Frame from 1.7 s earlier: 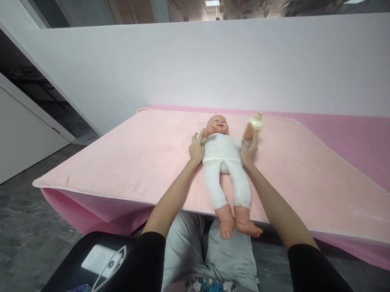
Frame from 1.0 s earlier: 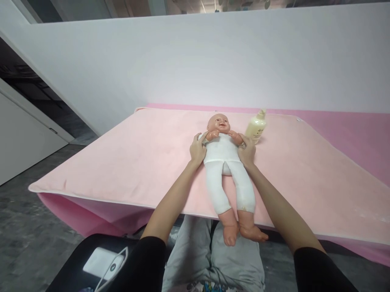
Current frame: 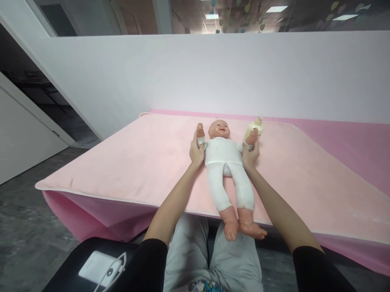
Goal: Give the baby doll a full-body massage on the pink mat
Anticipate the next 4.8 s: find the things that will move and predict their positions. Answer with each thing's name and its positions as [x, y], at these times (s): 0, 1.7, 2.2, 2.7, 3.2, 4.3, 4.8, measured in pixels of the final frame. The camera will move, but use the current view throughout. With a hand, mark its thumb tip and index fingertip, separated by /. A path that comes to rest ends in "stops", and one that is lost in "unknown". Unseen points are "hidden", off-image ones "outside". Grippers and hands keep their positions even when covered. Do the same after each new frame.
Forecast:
left hand: [203, 144]/[196, 130] [206, 146]/[209, 134] [206, 147]/[212, 135] unknown
right hand: [245, 144]/[252, 135] [242, 148]/[241, 138] [241, 148]/[242, 139] [256, 146]/[259, 142] [246, 146]/[248, 138] [250, 145]/[257, 141] [260, 145]/[265, 141]

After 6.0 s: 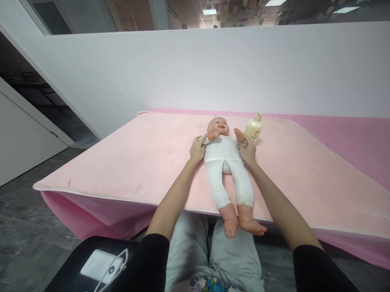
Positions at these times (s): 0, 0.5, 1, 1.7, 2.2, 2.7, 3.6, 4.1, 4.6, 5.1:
left hand: [203, 145]/[208, 133] [194, 139]/[187, 136] [204, 142]/[201, 130] [203, 145]/[208, 132] [194, 140]/[188, 136] [205, 142]/[203, 131] [206, 143]/[206, 132] unknown
right hand: [240, 145]/[240, 134] [256, 139]/[262, 136] [237, 145]/[238, 134] [237, 145]/[237, 135] [257, 141]/[260, 134] [239, 145]/[238, 136] [241, 143]/[243, 137] [250, 142]/[254, 137] [257, 141]/[261, 138] [238, 148]/[233, 139]

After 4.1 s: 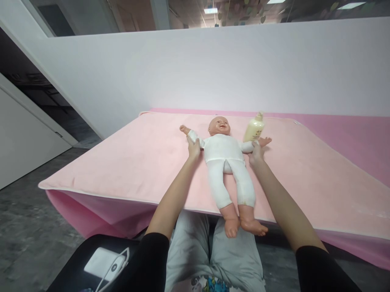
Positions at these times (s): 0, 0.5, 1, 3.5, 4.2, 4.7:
right hand: [252, 141]/[256, 136] [258, 141]/[262, 137] [239, 148]/[235, 138] [268, 142]/[267, 138] [238, 146]/[235, 145] [238, 146]/[234, 145]

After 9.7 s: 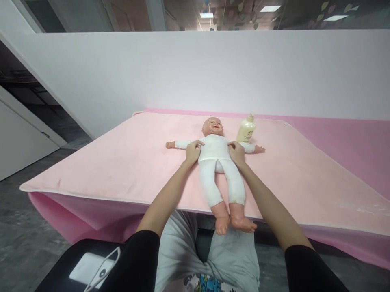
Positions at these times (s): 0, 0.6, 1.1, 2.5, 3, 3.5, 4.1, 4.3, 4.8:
left hand: [197, 148]/[204, 145] [197, 148]/[204, 146] [197, 148]/[204, 146] [204, 139]/[205, 136] [195, 145]/[193, 149] [187, 139]/[189, 136] [198, 137]/[199, 135] [199, 137]/[200, 136] [198, 140]/[192, 133]
right hand: [231, 147]/[227, 146] [231, 147]/[227, 146] [231, 147]/[227, 146] [235, 147]/[232, 146] [239, 145]/[238, 143] [237, 141]/[240, 139] [231, 143]/[229, 139] [231, 142]/[230, 143] [233, 146]/[234, 143]

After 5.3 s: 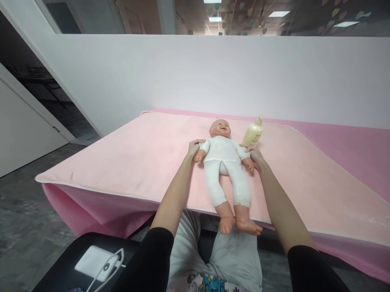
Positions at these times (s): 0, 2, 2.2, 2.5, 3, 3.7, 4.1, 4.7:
right hand: [245, 153]/[245, 149] [244, 152]/[246, 153] [243, 151]/[245, 151] [239, 147]/[239, 145] [237, 144]/[239, 150] [240, 151]/[241, 147] [244, 151]/[241, 147] [239, 146]/[238, 147]

